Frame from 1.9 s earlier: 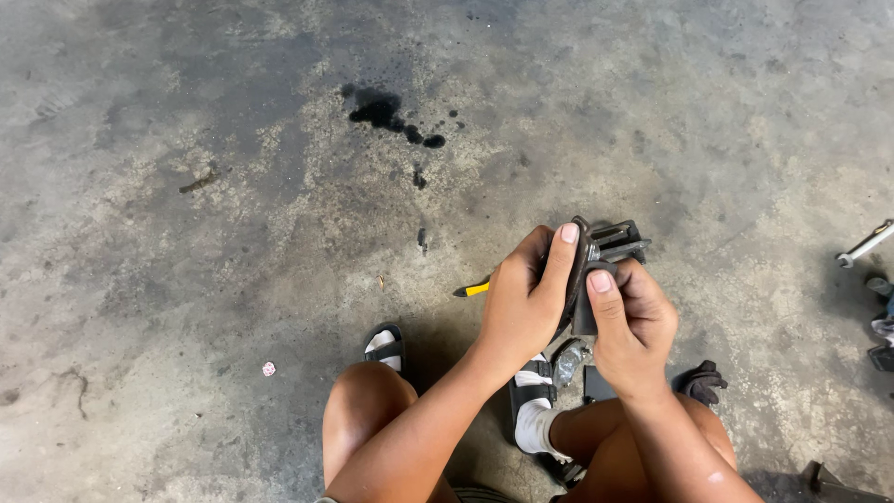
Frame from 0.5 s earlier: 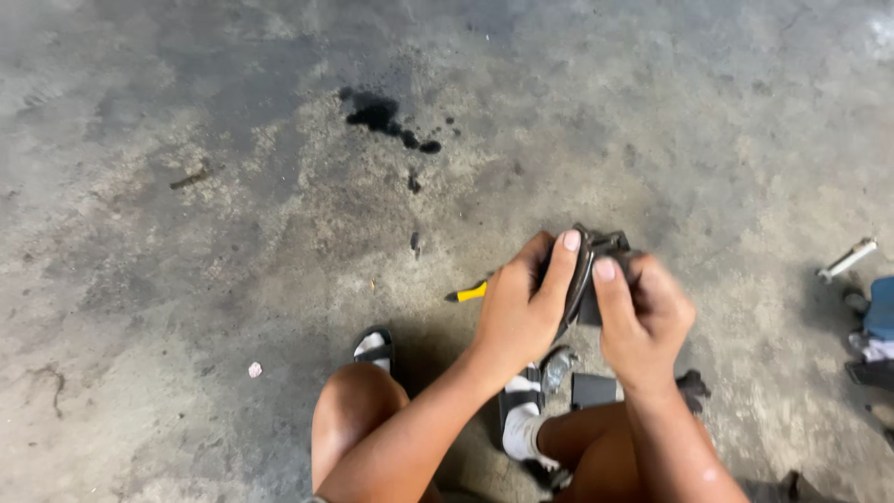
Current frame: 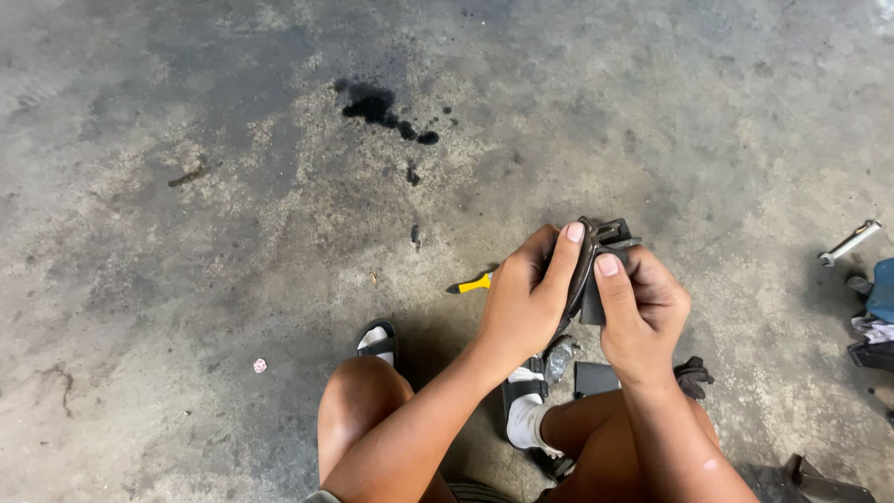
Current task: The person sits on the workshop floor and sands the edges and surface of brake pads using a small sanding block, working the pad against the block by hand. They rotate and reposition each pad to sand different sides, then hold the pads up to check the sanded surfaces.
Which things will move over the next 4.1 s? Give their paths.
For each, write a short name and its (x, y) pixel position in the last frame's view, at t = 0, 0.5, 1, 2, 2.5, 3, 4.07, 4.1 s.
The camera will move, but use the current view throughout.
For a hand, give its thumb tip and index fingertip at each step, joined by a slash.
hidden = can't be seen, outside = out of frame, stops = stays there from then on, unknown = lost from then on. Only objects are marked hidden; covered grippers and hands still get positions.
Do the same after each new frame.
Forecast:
left hand: (576, 231)/(566, 265) (577, 234)/(574, 260) (570, 237)/(573, 266) (576, 236)/(581, 263) (575, 237)/(586, 260) stops
right hand: (613, 259)/(611, 284) (606, 254)/(612, 287) (596, 250)/(608, 280) (602, 258)/(619, 288) (607, 251)/(621, 287) stops

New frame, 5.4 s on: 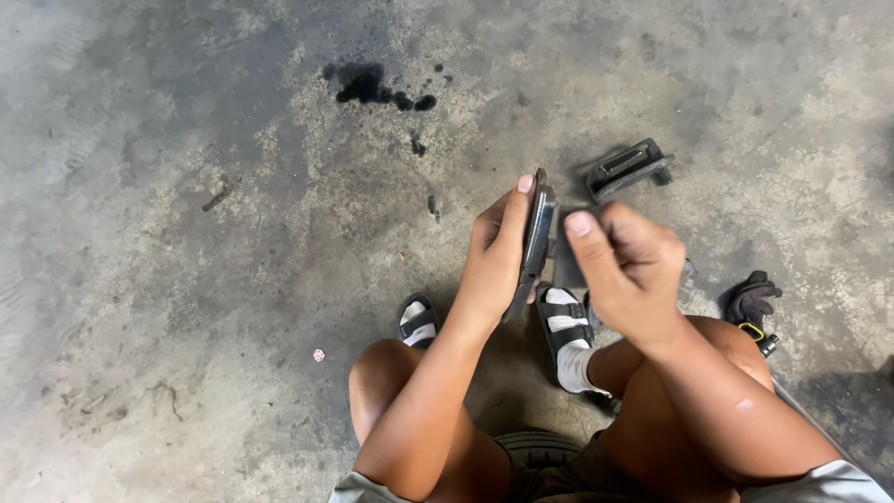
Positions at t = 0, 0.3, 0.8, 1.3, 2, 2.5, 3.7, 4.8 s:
curved dark brake pad: (534, 243) (547, 242) (545, 234) (545, 232) (549, 232) (544, 228) (550, 232) (540, 234)
small dark gray sanding block: (570, 249) (563, 236) (561, 231) (562, 232) (566, 224) (565, 220) (566, 224) (559, 241)
right hand: (580, 218)/(596, 258) (563, 212)/(578, 239) (568, 201)/(582, 233) (570, 195)/(589, 234) (571, 196)/(583, 229) (568, 195)/(585, 230) (570, 195)/(589, 232) (564, 202)/(587, 238)

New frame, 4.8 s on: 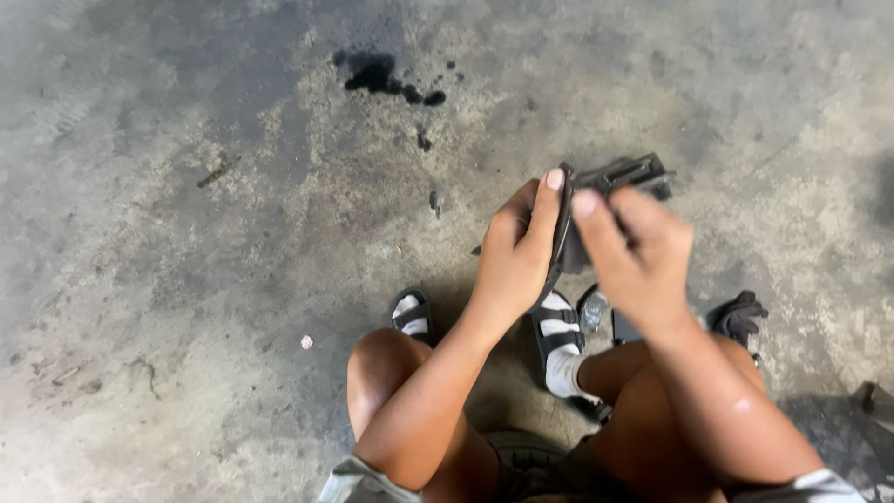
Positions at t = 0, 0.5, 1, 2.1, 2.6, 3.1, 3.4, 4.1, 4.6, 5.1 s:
curved dark brake pad: (559, 232) (560, 229) (568, 234) (570, 249) (561, 241) (558, 236) (557, 241) (562, 238) stops
small dark gray sanding block: (577, 240) (573, 250) (592, 221) (595, 247) (581, 241) (572, 250) (573, 249) (566, 274) (584, 255) (602, 234)
left hand: (555, 181)/(569, 212) (550, 180)/(564, 211) (556, 185)/(570, 218) (570, 188)/(588, 214) (564, 179)/(583, 206) (557, 178)/(572, 209) (559, 182)/(571, 214) (561, 183)/(568, 219) (566, 187)/(565, 227) (570, 189)/(567, 227)
right hand: (587, 201)/(605, 239) (587, 202)/(601, 235) (596, 197)/(608, 237) (584, 226)/(604, 244) (575, 224)/(599, 241) (566, 230)/(586, 239) (564, 237)/(589, 246) (565, 252)/(596, 263) (579, 231)/(602, 247) (587, 219)/(608, 241)

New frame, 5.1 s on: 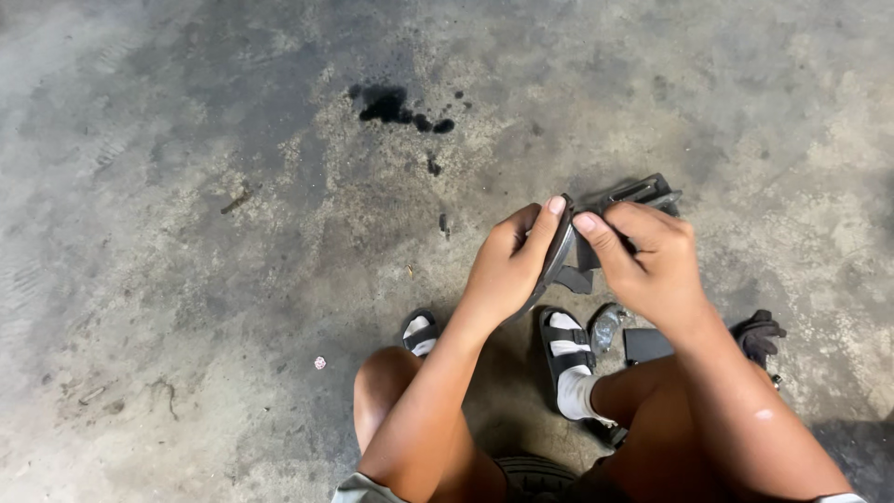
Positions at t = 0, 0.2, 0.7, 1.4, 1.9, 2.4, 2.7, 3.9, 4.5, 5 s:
curved dark brake pad: (556, 253) (549, 249) (554, 251) (542, 242) (520, 217) (544, 233) (573, 235) (567, 241) (557, 242) (552, 238)
small dark gray sanding block: (587, 246) (568, 263) (575, 276) (574, 223) (576, 213) (590, 222) (609, 221) (595, 232) (580, 239) (579, 229)
left hand: (555, 203)/(556, 240) (555, 203)/(560, 226) (559, 200)/(570, 234) (531, 177)/(541, 217) (493, 180)/(531, 195) (529, 184)/(550, 193) (568, 186)/(579, 186) (562, 189)/(565, 227) (553, 180)/(559, 224) (544, 179)/(552, 221)
right hand: (571, 231)/(594, 253) (571, 238)/(594, 255) (580, 240)/(602, 262) (580, 213)/(586, 223) (566, 190)/(573, 197) (579, 196)/(582, 200) (595, 197)/(595, 200) (594, 196)/(608, 215) (571, 212)/(588, 228) (561, 213)/(592, 236)

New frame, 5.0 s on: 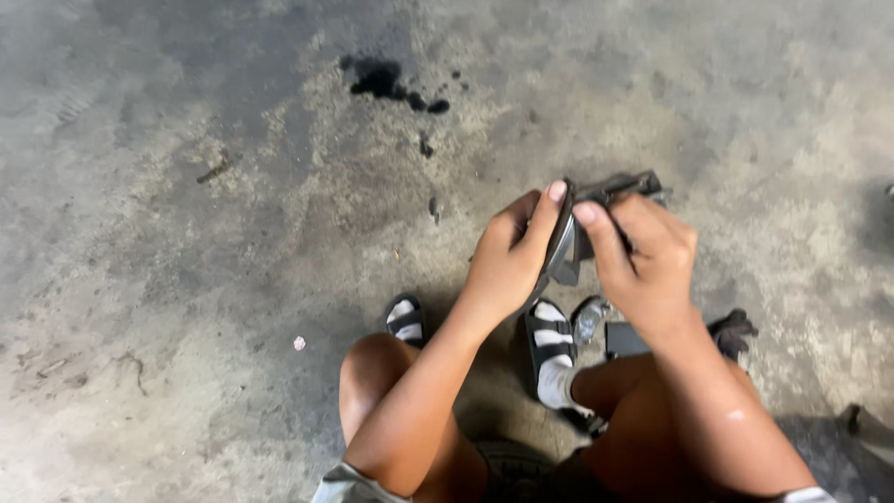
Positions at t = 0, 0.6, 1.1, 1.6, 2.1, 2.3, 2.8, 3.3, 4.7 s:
curved dark brake pad: (556, 246) (558, 252) (527, 236) (532, 228) (540, 237) (537, 233) (547, 241) (560, 265) (574, 263)
small dark gray sanding block: (584, 240) (629, 202) (608, 230) (589, 246) (570, 284) (568, 283) (572, 284) (592, 304) (594, 310)
left hand: (555, 190)/(556, 229) (558, 191)/(568, 227) (500, 163)/(543, 206) (509, 162)/(541, 201) (534, 172)/(542, 216) (535, 170)/(541, 213) (556, 175)/(553, 223) (582, 204)/(571, 251) (587, 203)/(580, 248)
right hand: (568, 224)/(596, 248) (623, 191)/(634, 221) (617, 216)/(596, 221) (596, 251)/(581, 247) (559, 298)/(559, 256) (551, 304)/(568, 256) (544, 303)/(544, 272) (560, 333)/(565, 292) (558, 326)/(572, 303)

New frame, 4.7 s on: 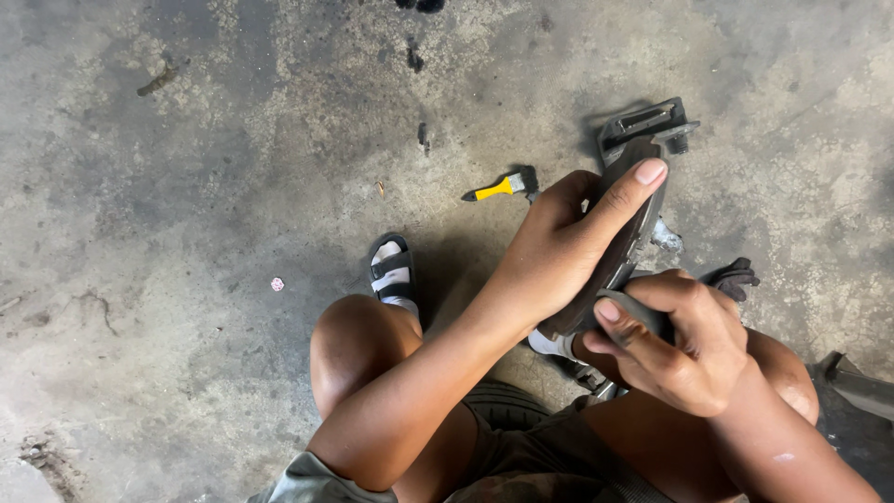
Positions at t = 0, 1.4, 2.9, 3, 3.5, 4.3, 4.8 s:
curved dark brake pad: (617, 251) (633, 259) (623, 248) (624, 251) (629, 251) (609, 239) (602, 243)
small dark gray sanding block: (637, 313) (681, 287) (609, 343) (648, 309) (639, 307) (717, 280) (641, 343)
left hand: (653, 175)/(624, 227) (671, 174)/(647, 234) (656, 168)/(644, 223) (658, 167)/(643, 225) (663, 176)/(640, 229) (601, 142)/(708, 210) (613, 161)/(698, 195)
right hand: (584, 323)/(614, 308) (611, 305)/(636, 294) (566, 334)/(589, 329) (571, 322)/(593, 314) (601, 298)/(625, 299) (696, 280)/(727, 259) (606, 341)/(634, 302)

